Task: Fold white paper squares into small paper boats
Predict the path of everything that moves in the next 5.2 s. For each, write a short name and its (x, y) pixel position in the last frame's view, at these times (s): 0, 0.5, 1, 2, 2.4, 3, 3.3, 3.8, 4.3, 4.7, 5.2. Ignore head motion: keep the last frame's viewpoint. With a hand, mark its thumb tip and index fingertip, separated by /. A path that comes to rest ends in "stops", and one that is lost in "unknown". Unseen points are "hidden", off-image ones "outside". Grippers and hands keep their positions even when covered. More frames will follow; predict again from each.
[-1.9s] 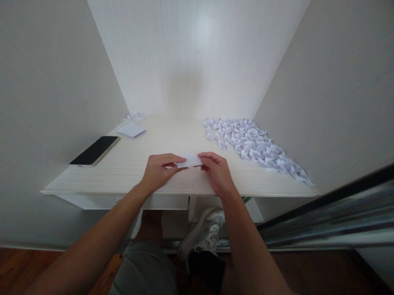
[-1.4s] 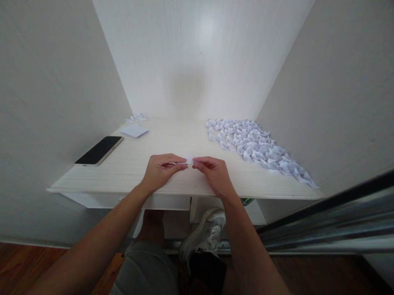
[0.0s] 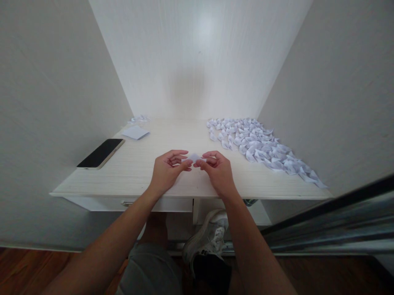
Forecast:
small folded white paper: (194, 158) (197, 157) (204, 152) (208, 152) (203, 156) (202, 155) (200, 155) (205, 153) (218, 156) (214, 154) (220, 155)
left hand: (194, 162)/(188, 153) (197, 159)/(186, 155) (200, 150)/(193, 154) (206, 153)/(205, 154) (203, 154)/(200, 161) (202, 160)/(197, 152) (201, 158)/(195, 152) (206, 156)/(199, 150) (215, 160)/(213, 154) (212, 155)/(209, 152) (220, 158)/(220, 151)
right hand: (197, 160)/(203, 157) (199, 159)/(204, 157) (211, 152)/(215, 152) (214, 153)/(212, 155) (209, 155)/(208, 159) (209, 154)/(208, 153) (202, 159)/(204, 151) (205, 157)/(208, 149) (221, 158)/(221, 154) (221, 157)/(217, 152) (223, 154)/(217, 151)

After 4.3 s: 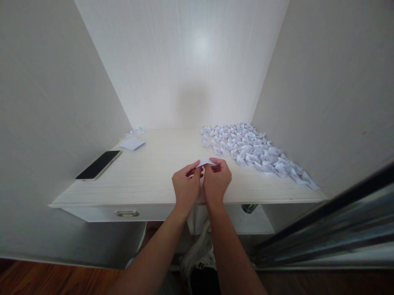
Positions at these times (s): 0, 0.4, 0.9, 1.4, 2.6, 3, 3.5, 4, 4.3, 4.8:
small folded white paper: (205, 161) (202, 160) (206, 161) (197, 165) (200, 161) (200, 161) (200, 163) (196, 165) (193, 168) (189, 169)
left hand: (201, 165)/(201, 160) (199, 161)/(197, 158) (204, 164)/(206, 157) (199, 164)/(193, 163) (198, 165)/(200, 160) (197, 165)/(200, 169) (201, 166)/(201, 163) (197, 165)/(195, 168) (193, 163)/(192, 168) (193, 164)/(193, 168)
right hand: (208, 164)/(208, 159) (208, 162)/(205, 158) (209, 160)/(205, 156) (199, 164)/(200, 163) (202, 161)/(203, 163) (200, 162)/(203, 166) (201, 163)/(202, 167) (197, 165)/(198, 169) (193, 167)/(199, 166) (188, 170)/(189, 175)

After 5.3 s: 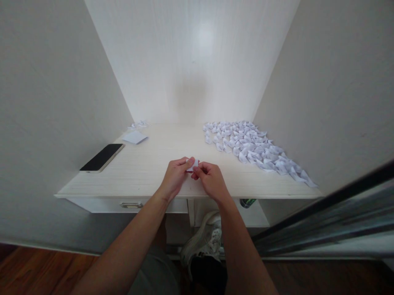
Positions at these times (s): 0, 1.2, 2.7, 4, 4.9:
small folded white paper: (193, 166) (176, 143) (178, 143) (177, 144) (176, 147)
left hand: (196, 158)/(195, 169) (176, 147)/(177, 141) (177, 145)/(176, 145) (177, 144)/(176, 143) (179, 145)/(170, 146)
right hand: (195, 166)/(194, 176) (175, 143)/(182, 144) (179, 144)/(180, 146) (177, 142)/(182, 143) (177, 149)/(179, 146)

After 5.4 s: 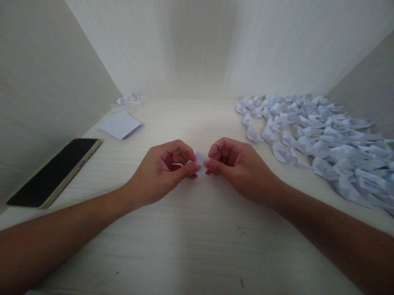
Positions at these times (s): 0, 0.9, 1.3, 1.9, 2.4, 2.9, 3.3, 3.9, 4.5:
left hand: (203, 167)/(195, 163) (201, 161)/(203, 154) (201, 158)/(201, 152) (204, 162)/(201, 159) (202, 159)/(202, 159) (202, 156)/(200, 154) (203, 159)/(200, 160) (206, 164)/(203, 164) (204, 164)/(205, 156)
right hand: (203, 162)/(211, 160) (204, 158)/(202, 156) (204, 157)/(201, 157) (204, 158)/(199, 161) (203, 159)/(199, 163) (204, 156)/(200, 159) (203, 159)/(199, 165) (200, 162)/(200, 171) (205, 158)/(213, 168)

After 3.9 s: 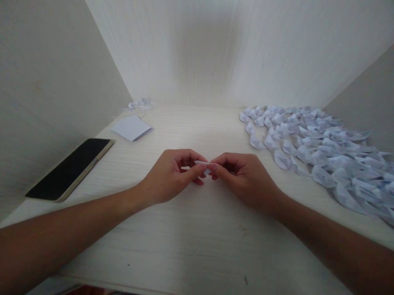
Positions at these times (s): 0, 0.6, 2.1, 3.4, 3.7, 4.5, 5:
small folded white paper: (204, 166) (211, 167) (211, 148) (209, 168) (207, 170) (208, 171) (207, 168)
left hand: (214, 167)/(210, 167) (212, 167)/(212, 160) (206, 146)/(206, 145) (205, 167)/(206, 158) (204, 174)/(202, 166) (220, 176)/(204, 167) (207, 168)/(194, 178)
right hand: (208, 165)/(207, 174) (214, 161)/(220, 171) (220, 145)/(219, 151) (213, 173)/(211, 167) (209, 175)/(209, 167) (210, 171)/(204, 172) (211, 168)/(210, 175)

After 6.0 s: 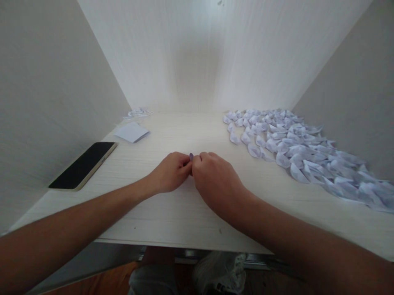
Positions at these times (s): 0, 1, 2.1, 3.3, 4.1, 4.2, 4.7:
small folded white paper: (191, 159) (195, 158) (192, 148) (192, 150) (190, 153) stops
left hand: (195, 165)/(190, 176) (192, 162)/(195, 162) (191, 152)/(191, 146) (192, 154)/(193, 152) (196, 160)/(197, 152) stops
right hand: (195, 167)/(191, 170) (199, 157)/(196, 157) (203, 148)/(197, 151) (203, 150)/(195, 151) stops

